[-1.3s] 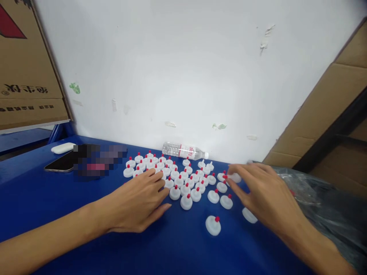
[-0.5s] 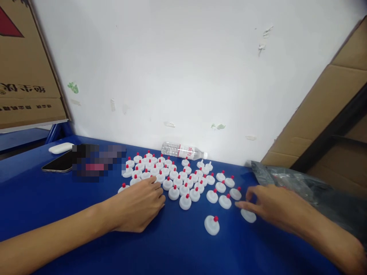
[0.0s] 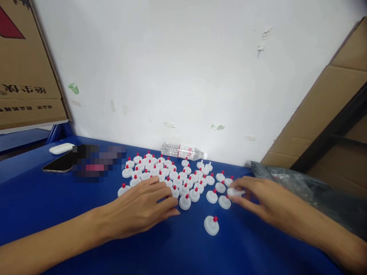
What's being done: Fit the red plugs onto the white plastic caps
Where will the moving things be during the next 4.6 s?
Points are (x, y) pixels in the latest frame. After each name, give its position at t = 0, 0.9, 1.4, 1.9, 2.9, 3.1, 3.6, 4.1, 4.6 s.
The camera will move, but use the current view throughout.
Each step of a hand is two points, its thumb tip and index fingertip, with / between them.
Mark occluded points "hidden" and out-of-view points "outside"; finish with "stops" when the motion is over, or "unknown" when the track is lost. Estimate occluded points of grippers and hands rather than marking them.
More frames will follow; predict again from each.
white plastic cap: (235, 192) (199, 214) (200, 214) (195, 227) (218, 187) (233, 169) (237, 173) hidden hidden
small red plug: hidden hidden hidden (184, 226) (209, 186) (228, 166) (238, 167) hidden hidden
left hand: (176, 209)/(174, 208) (175, 216)/(190, 216) (174, 218)/(192, 216) (167, 218)/(188, 225) (167, 198)/(161, 203) (163, 205)/(151, 205) (161, 207)/(147, 209) (170, 206)/(157, 208) (176, 211)/(164, 208)
right hand: (234, 198)/(230, 190) (199, 219)/(195, 203) (199, 219)/(194, 201) (193, 237)/(191, 214) (216, 192)/(214, 184) (229, 170)/(231, 164) (238, 169)/(239, 171) (234, 167)/(231, 172) (206, 166)/(204, 170)

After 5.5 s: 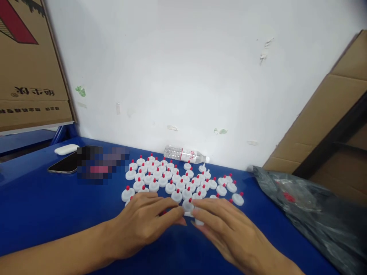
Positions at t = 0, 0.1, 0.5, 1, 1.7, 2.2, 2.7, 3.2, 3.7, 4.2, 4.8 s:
white plastic cap: (197, 218) (196, 223) (196, 224) (197, 225) (195, 238) (203, 227) (240, 170) (238, 182) (239, 184) hidden hidden
white plastic cap: (207, 175) (207, 175) (207, 175) (207, 175) (207, 175) (207, 175) (207, 175) (207, 175) (207, 175) (207, 174) (195, 181)
small red plug: hidden hidden hidden hidden (182, 231) (188, 222) (242, 164) hidden hidden hidden hidden
left hand: (183, 217)/(184, 213) (183, 221)/(185, 217) (182, 221)/(184, 219) (186, 226)/(186, 215) (184, 237)/(178, 243) (184, 224)/(182, 224) (169, 218)/(167, 216) (163, 214)/(162, 221) (166, 217)/(167, 222) (169, 209)/(175, 211) (169, 191)/(178, 187)
right hand: (206, 224)/(194, 214) (201, 231)/(192, 220) (201, 236)/(193, 225) (205, 239)/(195, 232) (205, 253)/(194, 248) (210, 235)/(197, 234) (241, 171)/(236, 169) (238, 174)/(239, 187) (240, 173)/(233, 175) (208, 174)/(203, 175) (195, 187)/(186, 176)

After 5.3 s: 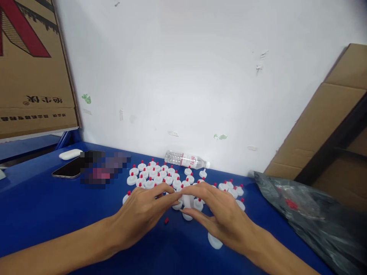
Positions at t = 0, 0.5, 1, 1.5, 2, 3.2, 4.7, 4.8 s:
white plastic cap: (188, 201) (188, 209) (207, 178) (215, 182) hidden hidden hidden hidden
white plastic cap: (203, 174) (203, 174) (203, 174) (203, 174) (203, 174) (193, 186) (187, 207) (199, 186)
small red plug: hidden (176, 204) (199, 181) hidden hidden hidden hidden hidden
small red plug: (166, 221) (166, 221) (166, 221) hidden hidden (177, 185) hidden (191, 186)
left hand: (169, 199)/(183, 195) (171, 205)/(174, 213) (173, 219)/(163, 222) (169, 219)/(163, 226) (170, 220)/(170, 223) (175, 186)/(179, 186) (173, 200)/(171, 210) (169, 190)/(168, 200)
right hand: (188, 211)/(181, 193) (184, 223)/(184, 209) (201, 186)/(200, 183) (215, 171)/(213, 179) (206, 178)/(200, 175) (193, 195)/(191, 177) (187, 210)/(180, 205) (195, 189)/(191, 183)

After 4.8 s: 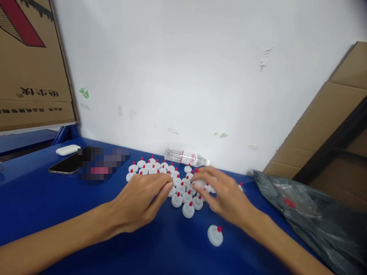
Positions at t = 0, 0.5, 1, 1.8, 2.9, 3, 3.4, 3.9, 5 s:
white plastic cap: (238, 204) (238, 204) (238, 204) (231, 217) stops
white plastic cap: (200, 184) (206, 176) hidden hidden hidden hidden hidden hidden hidden
white plastic cap: (228, 211) (228, 211) (228, 211) (220, 219) stops
white plastic cap: (215, 205) (215, 205) (215, 205) (209, 210) stops
left hand: (170, 188)/(168, 197) (152, 151)/(155, 155) (149, 155)/(152, 156) (155, 157)/(161, 155) (147, 157)/(144, 156) (147, 158)/(144, 157) (147, 158)/(143, 156) (145, 158)/(143, 156) (148, 160)/(145, 157)
right hand: (196, 187)/(192, 181) (211, 171)/(202, 171) (236, 160)/(218, 169) (223, 165)/(209, 164) (230, 168)/(232, 167) (231, 168)/(232, 166) (233, 168)/(235, 167) (235, 169)/(238, 168) (232, 178)/(238, 175)

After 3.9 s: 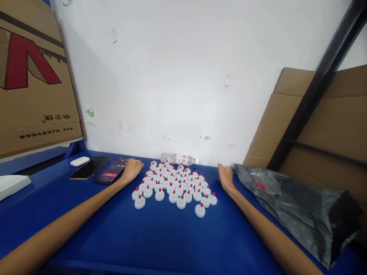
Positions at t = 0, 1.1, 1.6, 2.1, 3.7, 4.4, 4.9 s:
right hand: (215, 164)/(218, 163) (214, 171)/(218, 168) (212, 171)/(217, 168) (210, 172)/(214, 169) (203, 178)/(206, 178) stops

